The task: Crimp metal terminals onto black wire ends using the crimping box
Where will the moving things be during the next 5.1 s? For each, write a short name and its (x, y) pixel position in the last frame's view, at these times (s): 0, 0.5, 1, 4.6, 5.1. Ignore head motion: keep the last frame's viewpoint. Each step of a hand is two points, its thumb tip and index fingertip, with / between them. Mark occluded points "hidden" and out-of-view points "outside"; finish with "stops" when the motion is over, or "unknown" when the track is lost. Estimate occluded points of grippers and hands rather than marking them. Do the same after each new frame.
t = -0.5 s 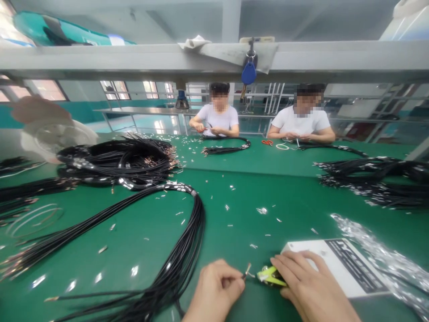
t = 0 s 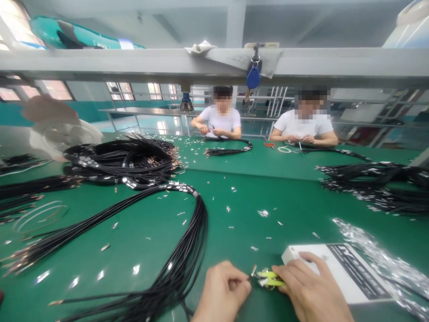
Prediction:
white crimping box with yellow-green clamp: (333, 273) (333, 273) (333, 273) hidden (333, 263)
left hand: (249, 284)/(252, 289) (256, 291)/(253, 297) (255, 292)/(252, 297) unknown

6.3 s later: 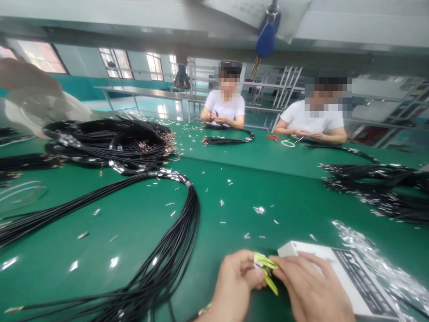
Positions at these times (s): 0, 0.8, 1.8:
left hand: (277, 272)/(269, 268) (271, 265)/(265, 251) (276, 271)/(265, 253)
right hand: (291, 267)/(272, 260) (284, 272)/(273, 251) (287, 258)/(269, 250)

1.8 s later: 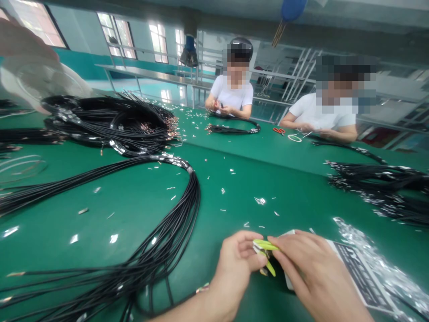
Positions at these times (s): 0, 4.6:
white crimping box with yellow-green clamp: (325, 268) (320, 255)

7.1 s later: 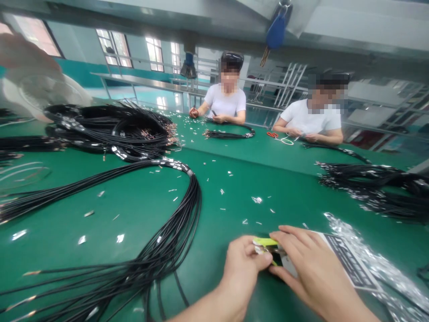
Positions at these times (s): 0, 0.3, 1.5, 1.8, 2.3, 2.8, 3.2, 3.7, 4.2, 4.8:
white crimping box with yellow-green clamp: (320, 259) (323, 259) (320, 255) (320, 255) (320, 257) (317, 255) (331, 252) (327, 249) (316, 247) (308, 254)
left hand: (278, 258)/(269, 244) (274, 260)/(271, 249) (273, 249)/(264, 236) (273, 252)/(268, 237) (274, 250)/(267, 235) (297, 259)/(284, 235) (324, 260)/(318, 233) (343, 263)/(327, 230) (337, 258)/(312, 224) (294, 261)/(283, 242)
right hand: (278, 258)/(273, 237) (280, 240)/(269, 240) (278, 238)/(266, 232) (275, 249)/(269, 231) (273, 248)/(269, 233) (297, 255)/(290, 231) (323, 258)/(318, 230) (335, 256)/(333, 229) (318, 251)/(315, 227) (295, 253)/(283, 233)

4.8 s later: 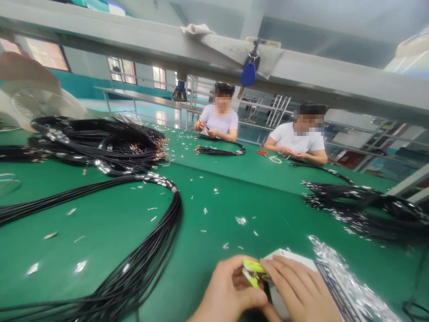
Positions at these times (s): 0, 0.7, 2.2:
white crimping box with yellow-green clamp: (298, 288) (308, 289) (313, 295)
left hand: (272, 301)/(264, 274) (261, 293)/(263, 285) (276, 299)/(265, 269)
right hand: (274, 291)/(264, 264) (280, 274)/(262, 262) (267, 292)/(265, 261)

